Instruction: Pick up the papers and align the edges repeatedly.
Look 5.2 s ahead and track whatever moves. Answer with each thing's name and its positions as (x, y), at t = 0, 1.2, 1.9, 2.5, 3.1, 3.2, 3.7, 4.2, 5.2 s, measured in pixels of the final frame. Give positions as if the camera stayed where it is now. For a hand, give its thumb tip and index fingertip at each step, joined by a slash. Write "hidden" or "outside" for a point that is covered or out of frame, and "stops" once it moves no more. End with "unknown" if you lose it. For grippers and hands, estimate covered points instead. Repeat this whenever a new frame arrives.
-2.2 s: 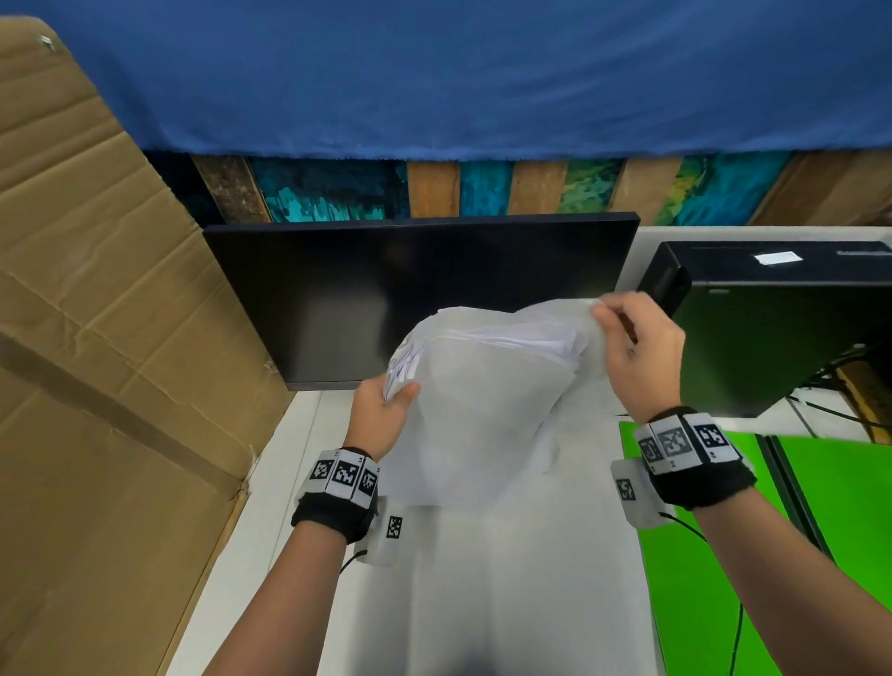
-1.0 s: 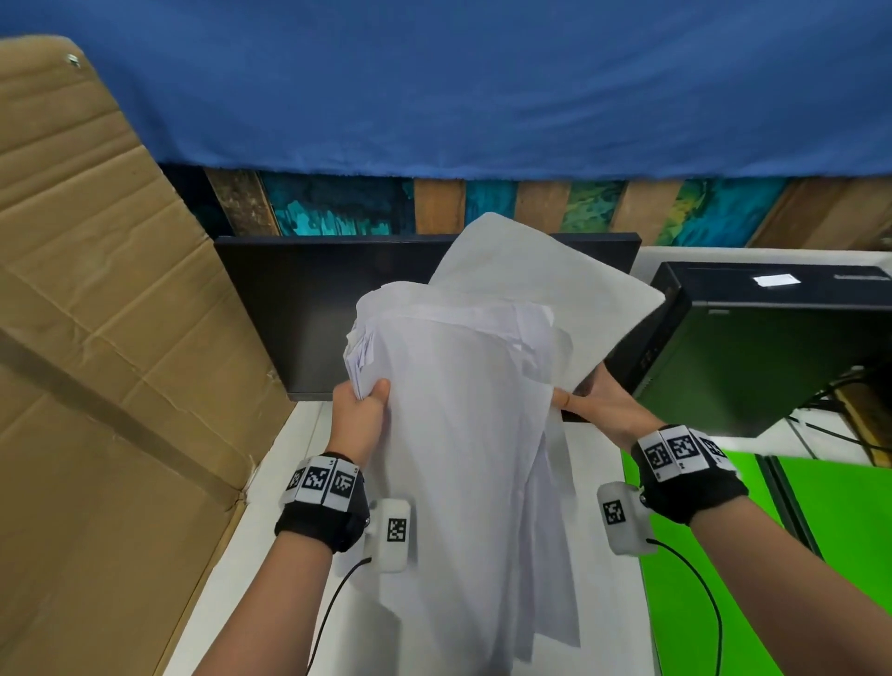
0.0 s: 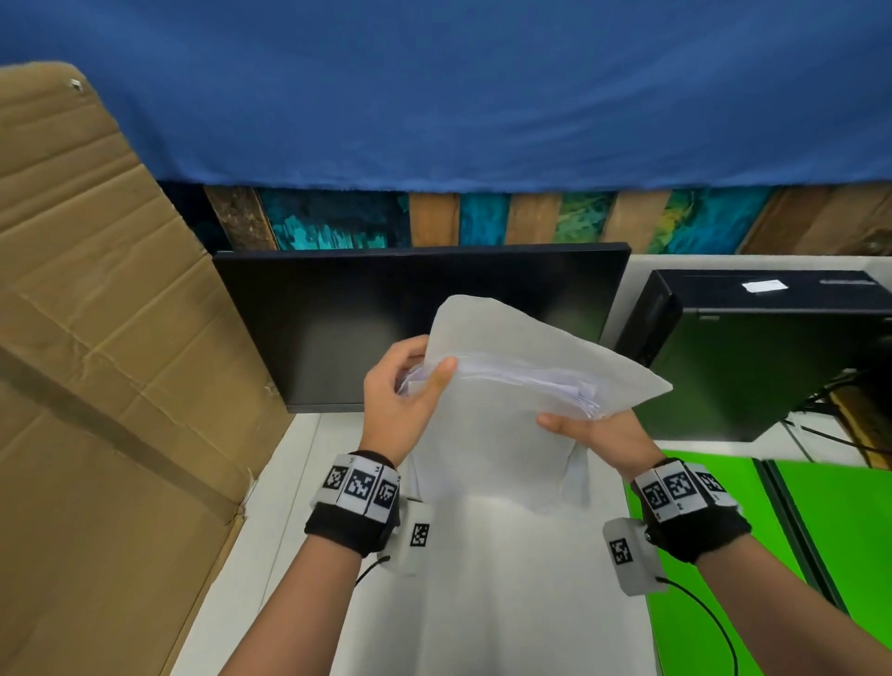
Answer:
stack of white papers: (499, 432) (504, 393) (491, 431) (522, 409) (486, 419) (487, 418) (493, 386) (493, 458) (495, 426)
single white paper sheet: (530, 342) (547, 271) (500, 358) (306, 327) (480, 448) (466, 447) (485, 407) hidden hidden
left hand: (449, 360)/(439, 343) (448, 391)/(419, 360) (415, 363)/(419, 373) (161, 261)/(163, 271) (416, 338)/(404, 334) (410, 337)/(400, 333) (424, 335)/(409, 335) (445, 402)/(419, 388) (432, 374)/(402, 351)
right hand: (541, 418)/(555, 384) (594, 344)/(589, 346) (527, 411)/(547, 406) (581, 375)/(579, 370) (561, 355)/(551, 365) (561, 355)/(550, 346) (551, 363)/(558, 343) (540, 425)/(545, 414) (535, 424)/(545, 379)

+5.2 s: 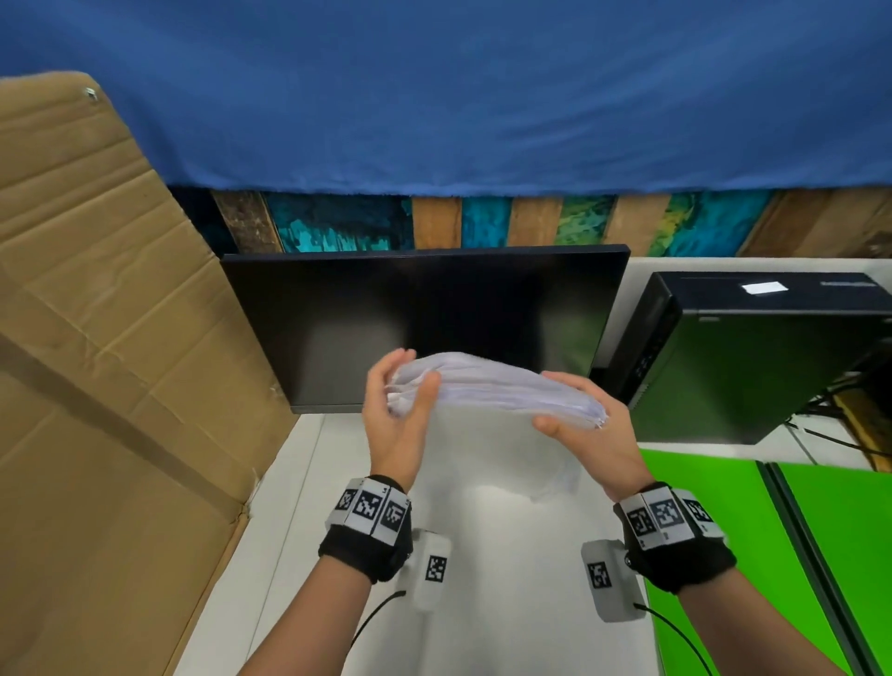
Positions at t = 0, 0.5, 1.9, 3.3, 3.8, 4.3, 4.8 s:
stack of white papers: (496, 425) (494, 429) (499, 445) (475, 410) (471, 453) (471, 457) (501, 430)
left hand: (434, 373)/(405, 351) (441, 390)/(416, 357) (445, 427)/(448, 394) (384, 447)/(371, 428) (397, 475)/(384, 449) (400, 466)/(387, 437) (401, 435)/(394, 415)
right hand: (536, 423)/(546, 378) (536, 433)/(530, 394) (543, 401)/(546, 398) (565, 430)/(565, 414) (545, 454)/(570, 401) (560, 443)/(543, 408) (596, 410)/(602, 396)

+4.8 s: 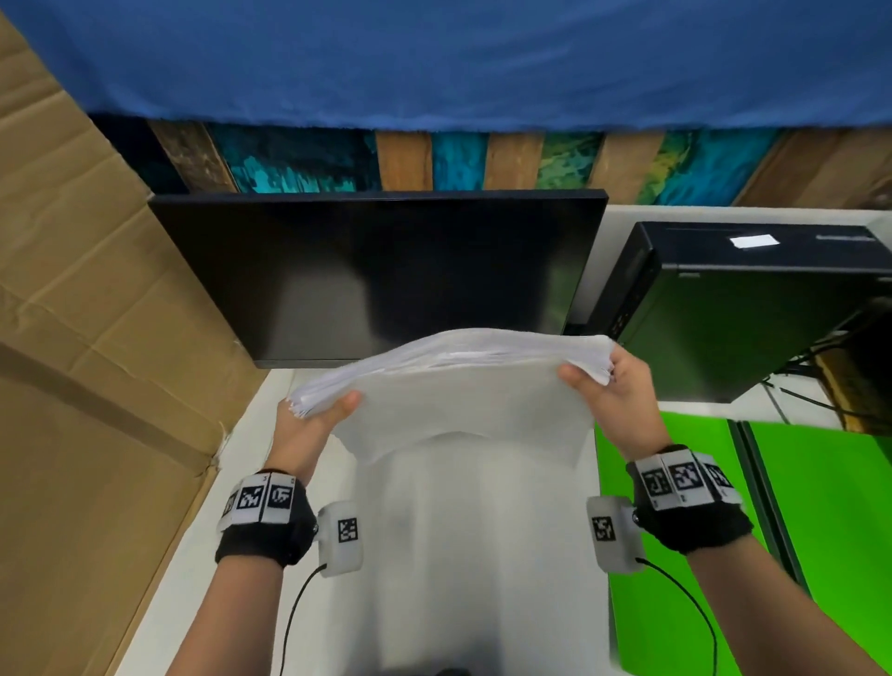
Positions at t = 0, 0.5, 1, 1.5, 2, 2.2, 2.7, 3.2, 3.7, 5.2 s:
stack of white papers: (460, 390) (455, 426) (456, 417) (453, 424) (459, 409) (466, 385) (473, 425) (488, 431) (489, 440) (491, 393)
left hand: (356, 394)/(351, 373) (377, 428)/(372, 412) (361, 396)/(360, 383) (378, 430)/(375, 407) (384, 396)/(371, 386) (381, 385)/(372, 368) (373, 426)/(381, 408) (404, 424)/(411, 406) (467, 392)/(443, 409) (433, 348)/(428, 328)
right hand: (559, 371)/(565, 357) (529, 421)/(526, 363) (550, 374)/(563, 379) (538, 403)/(526, 389) (541, 400)/(550, 402) (552, 385)/(561, 369) (585, 427)/(590, 406) (568, 372)/(555, 379) (545, 317)/(511, 309) (533, 378)/(537, 339)

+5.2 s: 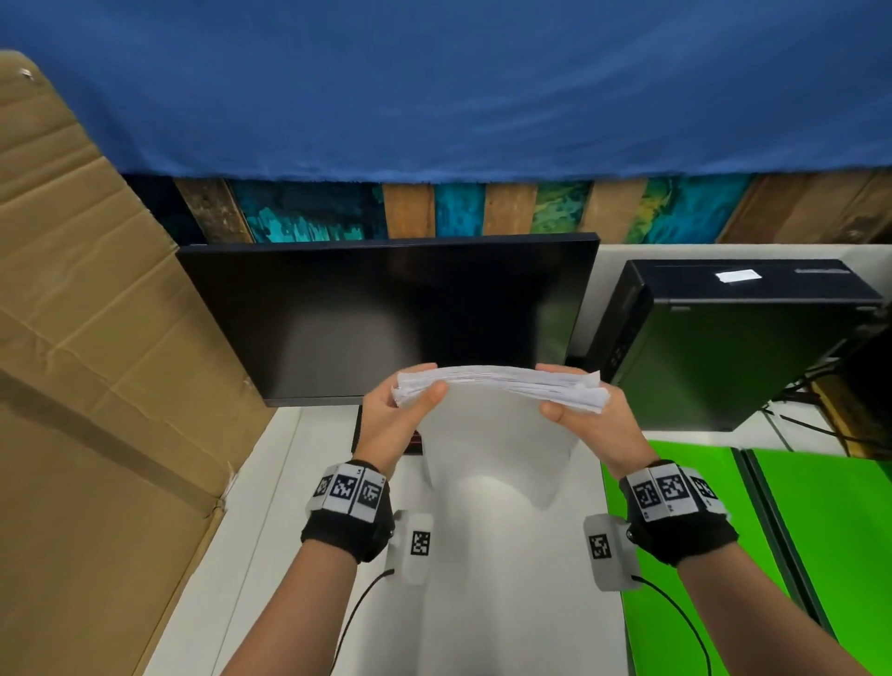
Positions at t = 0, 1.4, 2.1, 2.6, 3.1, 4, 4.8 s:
stack of white papers: (499, 425) (507, 429) (508, 435) (514, 382) (502, 433) (483, 427) (483, 454)
left hand: (442, 382)/(436, 364) (461, 398)/(452, 386) (461, 409)/(464, 388) (457, 358)/(446, 344) (496, 377)/(479, 366) (367, 383)/(371, 378) (417, 460)/(405, 431)
right hand: (539, 410)/(541, 372) (570, 391)/(575, 378) (578, 391)/(600, 370) (573, 346)/(563, 332) (535, 363)/(520, 368) (613, 418)/(585, 400) (568, 451)/(559, 434)

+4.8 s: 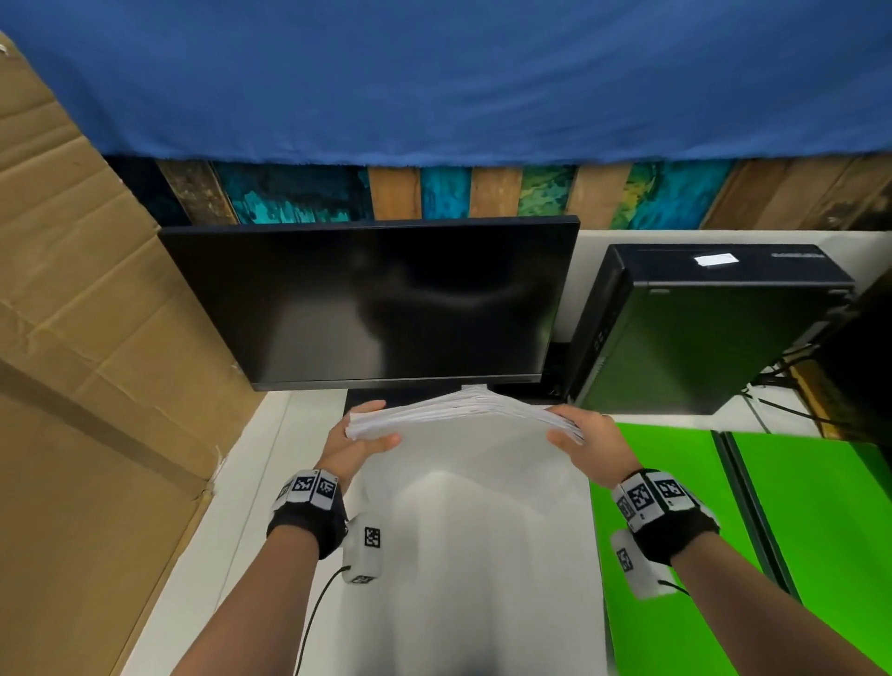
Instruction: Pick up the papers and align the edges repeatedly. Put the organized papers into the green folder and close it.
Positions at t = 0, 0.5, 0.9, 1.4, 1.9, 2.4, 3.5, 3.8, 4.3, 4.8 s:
stack of white papers: (467, 435) (485, 411) (497, 364) (509, 421) (530, 438) (515, 407) (534, 446) (603, 501) (774, 571) (733, 567)
green folder: (760, 544) (760, 544) (760, 544) (760, 544) (760, 544) (760, 544) (760, 544) (760, 544) (760, 544) (783, 566)
left hand: (402, 440)/(390, 413) (440, 384)/(423, 376) (443, 340)/(421, 311) (471, 404)/(463, 375) (479, 396)/(476, 387) (454, 344)/(454, 347) (494, 406)/(488, 402) (535, 428)/(535, 446) (602, 543)/(616, 537) (616, 515)/(617, 519)
right hand: (549, 431)/(541, 415) (545, 379)/(535, 388) (552, 365)/(551, 359) (549, 390)/(548, 368) (605, 354)/(573, 371) (590, 485)/(571, 470) (571, 421)/(566, 407) (640, 467)/(636, 461) (822, 545)/(843, 551) (772, 534)/(802, 536)

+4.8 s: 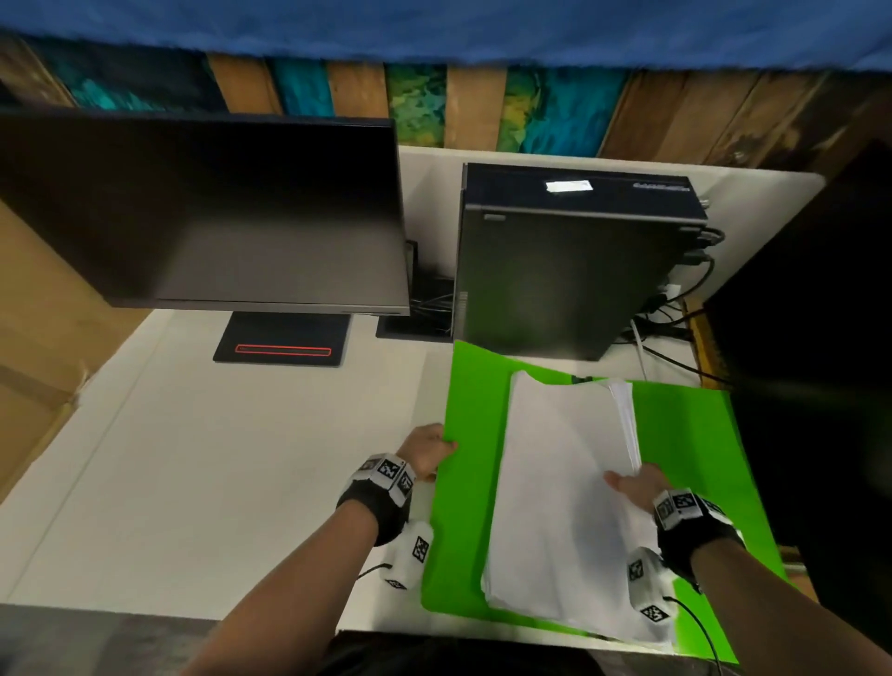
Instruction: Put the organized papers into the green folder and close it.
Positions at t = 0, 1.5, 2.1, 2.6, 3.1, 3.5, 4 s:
stack of white papers: (569, 502) (444, 475) hidden hidden hidden hidden hidden
green folder: (592, 502) (389, 479) (453, 477) (458, 482) (380, 463) (367, 456) (361, 454)
left hand: (454, 448)/(446, 450) (331, 376)/(325, 402) (406, 455)/(408, 444) (378, 480)/(377, 478) (301, 483)/(301, 475) (291, 472)/(289, 465) (266, 463)/(271, 466)
right hand: (605, 474)/(640, 478) (481, 433)/(507, 430) (504, 445)/(508, 446) (519, 468)/(527, 468) (448, 479)/(450, 457) (432, 472)/(438, 451) (425, 462)/(445, 439)

